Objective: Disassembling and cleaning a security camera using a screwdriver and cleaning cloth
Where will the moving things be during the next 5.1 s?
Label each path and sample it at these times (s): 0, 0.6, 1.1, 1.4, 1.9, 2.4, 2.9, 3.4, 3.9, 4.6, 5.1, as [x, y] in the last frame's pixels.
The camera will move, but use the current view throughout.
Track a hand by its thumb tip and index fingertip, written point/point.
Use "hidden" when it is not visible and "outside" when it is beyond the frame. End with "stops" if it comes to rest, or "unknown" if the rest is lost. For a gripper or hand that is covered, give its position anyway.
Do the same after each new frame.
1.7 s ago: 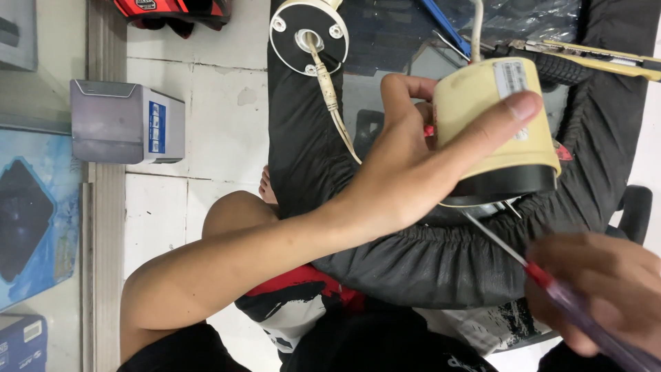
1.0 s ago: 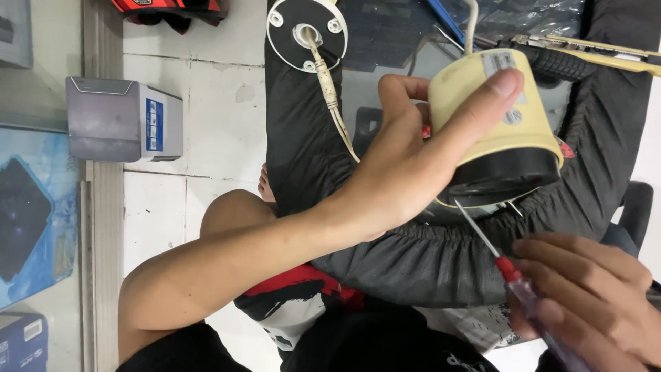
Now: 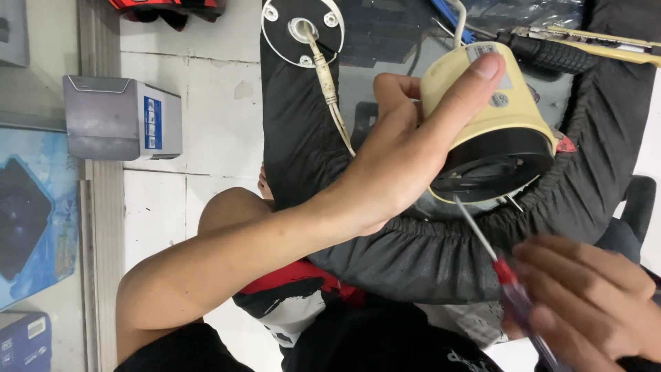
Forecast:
cream security camera with black lens face: [484, 122] [484, 124] [491, 124] [500, 123] [491, 122] [492, 127] [494, 130] [510, 133] [493, 144] [492, 136] [485, 139]
long screwdriver with clear purple handle and red collar: [514, 292] [547, 256] [565, 259] [540, 252] [496, 241] [486, 238] [493, 267] [498, 247] [498, 243] [534, 276] [525, 261]
left hand: [488, 67]/[445, 100] [491, 73]/[439, 101] [500, 69]/[457, 99] [511, 70]/[457, 101] [507, 74]/[455, 98] [501, 74]/[457, 102] [511, 87]/[464, 119] [507, 97]/[450, 109] [516, 101]/[483, 137] [509, 88]/[478, 114] [502, 96]/[480, 124]
right hand: [501, 324]/[523, 277] [562, 271]/[543, 263] [592, 298]/[583, 279] [657, 249]/[658, 268] [513, 191]/[474, 187] [500, 205]/[467, 187] [482, 234]/[464, 196] [469, 219]/[489, 181] [472, 234]/[511, 178] [498, 240]/[505, 189] [494, 235]/[535, 179]

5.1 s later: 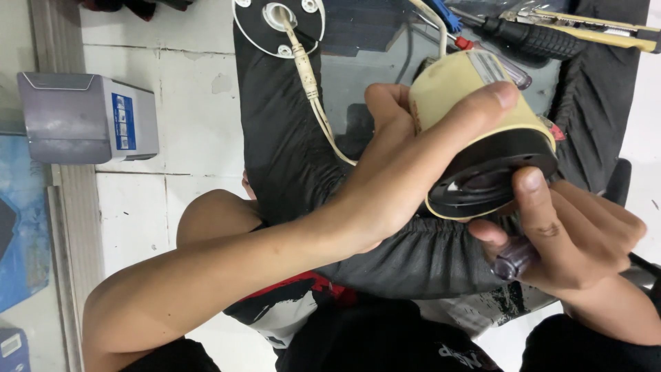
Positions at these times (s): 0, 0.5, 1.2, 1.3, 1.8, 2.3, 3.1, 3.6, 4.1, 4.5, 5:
cream security camera with black lens face: [480, 132] [480, 140] [481, 142] [479, 142] [479, 146] [484, 147] [479, 146] [483, 146] [486, 146] [480, 144] [482, 149]
long screwdriver with clear purple handle and red collar: [518, 255] [492, 271] [497, 258] [481, 268] [475, 260] [542, 294] [538, 253] [484, 276] [550, 275] [506, 286] [544, 285]
left hand: [504, 86]/[473, 115] [510, 109]/[458, 125] [504, 112]/[473, 131] [501, 113]/[459, 133] [506, 123]/[468, 144] [510, 110]/[444, 119] [504, 109]/[447, 114] [510, 115]/[448, 126] [509, 102]/[448, 116] [507, 113]/[442, 120] [509, 113]/[453, 125]
right hand: [486, 229]/[528, 171] [449, 247]/[455, 200] [461, 235]/[490, 184] [443, 243]/[455, 200] [430, 241]/[458, 193] [477, 264]/[486, 205] [493, 232]/[550, 176] [434, 251]/[442, 210] [507, 245]/[533, 186] [448, 261]/[455, 209] [491, 247]/[525, 231]

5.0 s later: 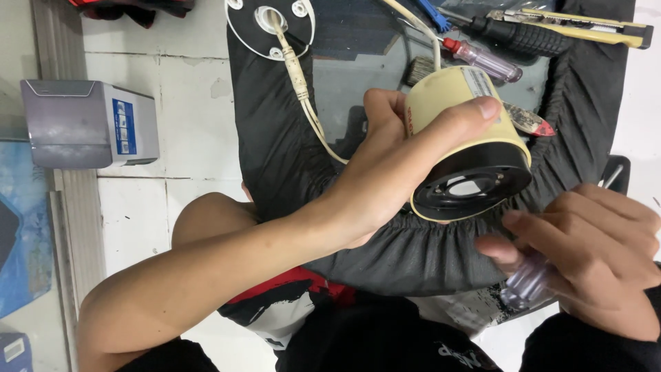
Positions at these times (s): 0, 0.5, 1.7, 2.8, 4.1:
cream security camera with black lens face: [467, 142] [470, 147] [479, 158] [474, 165] [485, 169]
long screwdriver with clear purple handle and red collar: [534, 277] [542, 224] [491, 238] [494, 237] [498, 247]
left hand: [487, 104]/[441, 120] [499, 117]/[439, 117] [517, 214]/[504, 110] [442, 208]/[493, 108] [514, 229]/[507, 122]
right hand: [482, 241]/[515, 224] [474, 202]/[545, 190] [494, 223]/[527, 148] [468, 217]/[520, 139] [492, 233]/[535, 147]

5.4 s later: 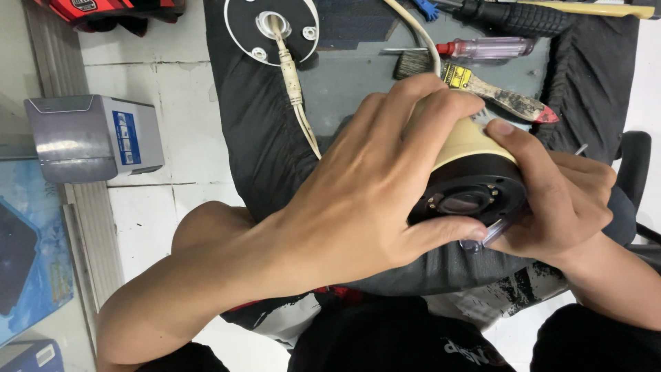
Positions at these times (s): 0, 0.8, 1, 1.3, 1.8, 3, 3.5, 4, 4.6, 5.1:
left hand: [484, 237]/[474, 114] [450, 233]/[473, 117] [453, 234]/[473, 115] [474, 228]/[472, 112] [478, 192]/[473, 103] [494, 194]/[476, 108] [502, 201]/[471, 109] [508, 214]/[474, 114] [510, 204]/[479, 123] [488, 213]/[479, 123]
right hand: [475, 239]/[515, 127] [463, 216]/[511, 134] [466, 221]/[510, 132] [472, 229]/[516, 128] [484, 206]/[520, 127] [484, 205]/[516, 130] [494, 197]/[515, 124] [485, 223]/[513, 132] [497, 206]/[510, 131] [476, 215]/[512, 134]

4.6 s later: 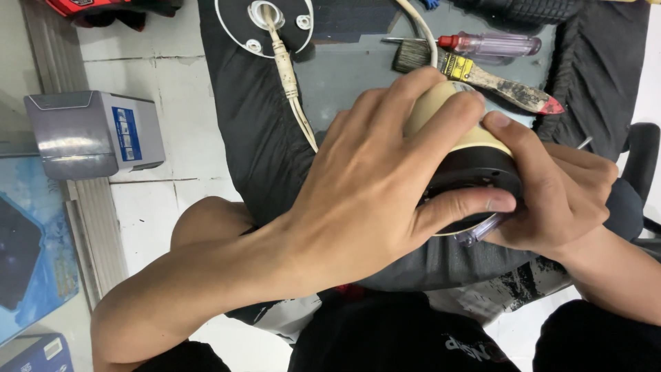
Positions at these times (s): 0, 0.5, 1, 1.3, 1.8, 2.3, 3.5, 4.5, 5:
cream security camera with black lens face: [462, 154] [462, 156] [462, 154] [464, 152] [463, 144] [472, 150] [434, 115] [434, 137] [432, 140]
long screwdriver with clear purple handle and red collar: [483, 228] [489, 229] [493, 222] [492, 221] [540, 198] [592, 190] outside stops
left hand: [509, 199]/[477, 115] [487, 208]/[477, 115] [460, 215]/[472, 105] [432, 232]/[475, 88] [444, 216]/[481, 84] [454, 205]/[500, 92] [403, 183]/[457, 41] [393, 201]/[463, 72] [399, 201]/[463, 74]
right hand: [497, 201]/[511, 123] [476, 210]/[513, 126] [480, 208]/[513, 122] [469, 198]/[515, 108] [478, 239]/[509, 103] [515, 177]/[516, 112] [628, 118]/outside unknown

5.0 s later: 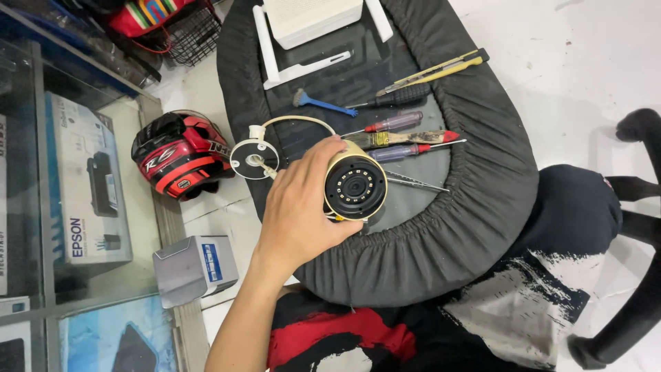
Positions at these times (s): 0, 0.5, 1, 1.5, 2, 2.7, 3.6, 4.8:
crumpled white cleaning cloth: hidden hidden [418, 99] [349, 171] [336, 181] [339, 179] [344, 181] [350, 188]
left hand: [355, 223]/[344, 147] [355, 224]/[343, 147] [348, 224]/[332, 151] [353, 212]/[330, 140] [353, 205]/[328, 139] [374, 216]/[332, 148] [371, 213]/[333, 153] [367, 213]/[334, 152]

